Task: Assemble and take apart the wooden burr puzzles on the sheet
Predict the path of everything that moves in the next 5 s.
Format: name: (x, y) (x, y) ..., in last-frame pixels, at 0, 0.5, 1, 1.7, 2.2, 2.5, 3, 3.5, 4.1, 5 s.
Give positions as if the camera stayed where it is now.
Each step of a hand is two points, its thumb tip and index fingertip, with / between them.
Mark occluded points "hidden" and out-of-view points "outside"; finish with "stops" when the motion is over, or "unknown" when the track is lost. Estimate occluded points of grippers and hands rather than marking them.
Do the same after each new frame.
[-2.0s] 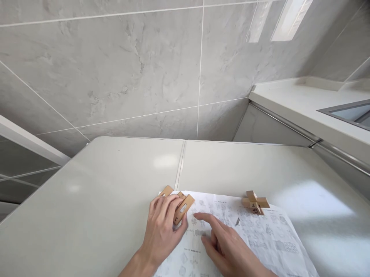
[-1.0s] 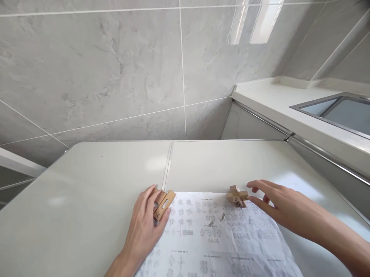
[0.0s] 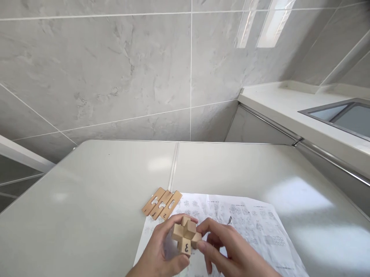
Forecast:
wide-notched wooden puzzle block: (187, 235) (185, 236) (188, 247) (190, 244) (192, 246) (192, 246) (192, 242) (196, 238) (202, 234) (200, 233)
notched wooden puzzle block marked 3: (186, 239) (185, 239) (187, 248) (184, 238) (185, 239) (183, 237) (181, 231) (176, 221) (178, 230) (190, 256)
narrow-notched wooden puzzle block: (188, 234) (186, 234) (191, 247) (196, 241) (198, 242) (196, 242) (193, 232) (186, 221) (185, 229) (192, 252)
left hand: (191, 259)/(195, 221) (196, 271)/(190, 218) (183, 274)/(198, 221) outside/(196, 225) outside/(200, 227) outside/(201, 225) (188, 238)/(198, 224) (179, 219)/(188, 221) (174, 213)/(191, 220) (183, 234)/(191, 244)
right hand: (194, 244)/(194, 245) (189, 242)/(185, 258) (194, 271)/outside (191, 253)/(196, 261) (199, 254)/(195, 256) (197, 255)/(193, 252) (188, 268)/(188, 218) (195, 262)/(191, 227) (207, 248)/(200, 221) (201, 251)/(199, 252)

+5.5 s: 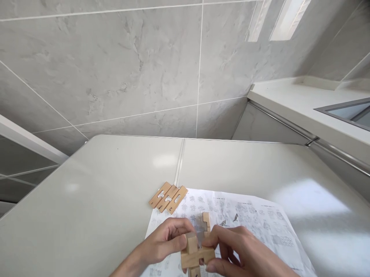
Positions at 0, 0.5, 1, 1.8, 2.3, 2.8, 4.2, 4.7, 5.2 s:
wide-notched wooden puzzle block: (206, 225) (206, 225) (206, 225) (206, 225) (206, 225) (206, 225) (206, 225) (201, 235) (197, 237)
notched wooden puzzle block marked 3: (193, 254) (193, 258) (195, 253) (195, 246) (195, 236) (193, 237) (192, 233) (190, 237) (189, 239)
narrow-notched wooden puzzle block: (198, 257) (199, 259) (198, 250) (201, 246) (202, 252) (209, 261) (215, 231) (210, 238) (204, 237)
left hand: (189, 239)/(195, 247) (189, 247)/(197, 245) (197, 235)/(201, 245) (199, 232)/(198, 240) (204, 233)/(202, 240) (199, 225)/(199, 222) (206, 245)/(199, 219) (209, 266)/(202, 214) (200, 248)/(206, 222)
right hand: (208, 266)/(205, 257) (210, 269)/(206, 261) (207, 256)/(209, 255) (208, 253)/(209, 255) (209, 250)/(203, 261) (209, 263)/(211, 267) (213, 214)/(212, 221) (208, 220)/(202, 226) (207, 221)/(200, 225)

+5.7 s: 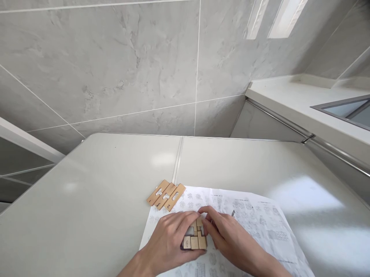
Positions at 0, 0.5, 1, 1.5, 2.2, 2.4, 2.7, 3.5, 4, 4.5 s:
flat slotted wooden slat marked 1: (158, 192) (158, 192) (158, 192) (158, 192) (158, 192) (158, 192) (158, 192) (161, 187) (163, 187) (172, 190)
flat wooden slat with side notch: (165, 196) (165, 196) (165, 196) (165, 196) (165, 196) (165, 196) (165, 196) (164, 196) (166, 195) (174, 199)
flat slotted wooden slat marked 2: (175, 197) (175, 197) (175, 197) (175, 197) (175, 197) (175, 197) (175, 197) (173, 197) (173, 196) (183, 202)
wide-notched wooden puzzle block: (194, 234) (192, 233) (160, 233) (155, 237) (156, 234) (164, 231) stops
notched wooden puzzle block marked 3: (186, 235) (185, 236) (153, 241) (148, 245) (149, 242) (158, 238) stops
narrow-notched wooden puzzle block: (201, 233) (200, 233) (168, 230) (161, 231) (162, 228) (169, 225) stops
left hand: (200, 250)/(203, 219) (197, 249)/(199, 218) (168, 236)/(161, 212) (161, 234)/(150, 217) (160, 235)/(147, 217) (157, 223)/(154, 209) (168, 207)/(168, 192) (166, 205)/(161, 191) (167, 205)/(163, 193) (174, 212)/(173, 196)
right hand: (204, 219)/(197, 220) (204, 213)/(199, 219) (203, 216)/(201, 225) (237, 232)/(237, 250) (248, 227)/(246, 245) (246, 227)/(246, 245) (247, 225)/(247, 244) (245, 224)/(245, 244) stops

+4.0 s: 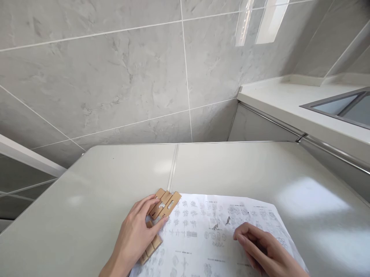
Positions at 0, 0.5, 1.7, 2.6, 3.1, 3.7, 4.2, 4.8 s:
flat slotted wooden slat marked 1: (157, 197) (166, 200) (193, 224) (197, 222) (202, 223) stops
flat wooden slat with side notch: (161, 205) (169, 209) (203, 233) (205, 231) (208, 232) (215, 235) (223, 232) (226, 238)
flat slotted wooden slat marked 2: (169, 205) (178, 212) (213, 240) (216, 244) (235, 253) (248, 227) (246, 231) (245, 235)
left hand: (162, 215)/(159, 202) (169, 222)/(168, 206) (189, 232)/(190, 224) (199, 240)/(201, 236) (203, 240)/(204, 239) (214, 237)/(213, 246) (219, 233)/(223, 243) (224, 241)/(226, 250)
right hand: (237, 232)/(239, 252) (237, 232)/(238, 251) (233, 241)/(232, 251) (229, 254)/(216, 246) (234, 258)/(241, 266) (250, 231)/(243, 227) (246, 241)/(233, 213) (240, 248)/(233, 215)

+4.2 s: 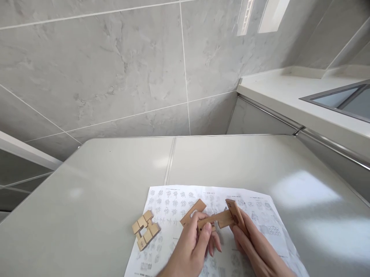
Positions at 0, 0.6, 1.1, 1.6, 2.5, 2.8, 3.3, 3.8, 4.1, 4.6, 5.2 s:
flat slotted wooden slat marked 1: (193, 212) (193, 212) (193, 212) (193, 212) (193, 212) (193, 212) (193, 212) (193, 212) (193, 212) (204, 200) (217, 186)
flat wooden slat with side notch: (216, 220) (219, 226) (220, 227) (221, 229) (223, 232) (224, 233) (219, 243) (216, 240) (190, 210) (183, 209) (188, 209)
flat slotted wooden slat marked 2: (239, 219) (238, 223) (239, 224) (236, 227) (231, 234) (230, 236) (226, 244) (222, 242) (190, 208) (183, 202) (189, 202)
left hand: (212, 221)/(216, 230) (217, 228)/(219, 237) (217, 229)/(218, 240) (219, 231)/(220, 243) (223, 235)/(224, 248) (224, 235)/(225, 248) (227, 243)/(224, 258) (220, 238)/(219, 254) (186, 210)/(189, 230) (179, 207)/(186, 226) (186, 204)/(197, 219)
right hand: (238, 229)/(227, 203) (232, 235)/(227, 205) (235, 234)/(229, 206) (233, 238)/(228, 207) (230, 243)/(222, 209) (232, 243)/(222, 211) (230, 253)/(212, 222) (226, 249)/(210, 220) (216, 223)/(205, 210) (194, 220)/(188, 220) (215, 183)/(234, 201)

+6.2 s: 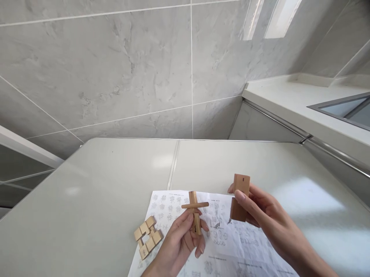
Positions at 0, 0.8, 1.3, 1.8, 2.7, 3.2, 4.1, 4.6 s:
flat slotted wooden slat marked 1: (240, 198) (223, 204) (210, 212) (206, 212) (199, 210) (198, 207) (203, 212) (246, 204)
flat wooden slat with side notch: (195, 212) (195, 212) (198, 219) (198, 219) (197, 219) (201, 215) (206, 215) (249, 206)
flat slotted wooden slat marked 2: (195, 205) (194, 205) (191, 208) (189, 208) (199, 209) (200, 207) (206, 212) (247, 204)
left hand: (194, 213)/(202, 217) (193, 211)/(202, 218) (195, 215)/(207, 222) (196, 217)/(208, 222) (194, 216)/(205, 225) (201, 222)/(209, 230) (200, 222)/(211, 243) (218, 246)/(220, 252)
right hand: (235, 191)/(235, 206) (233, 190)/(225, 208) (216, 202)/(210, 213) (211, 202)/(207, 212) (211, 202)/(208, 215) (208, 202)/(207, 212) (212, 209)/(214, 222) (254, 201)/(264, 213)

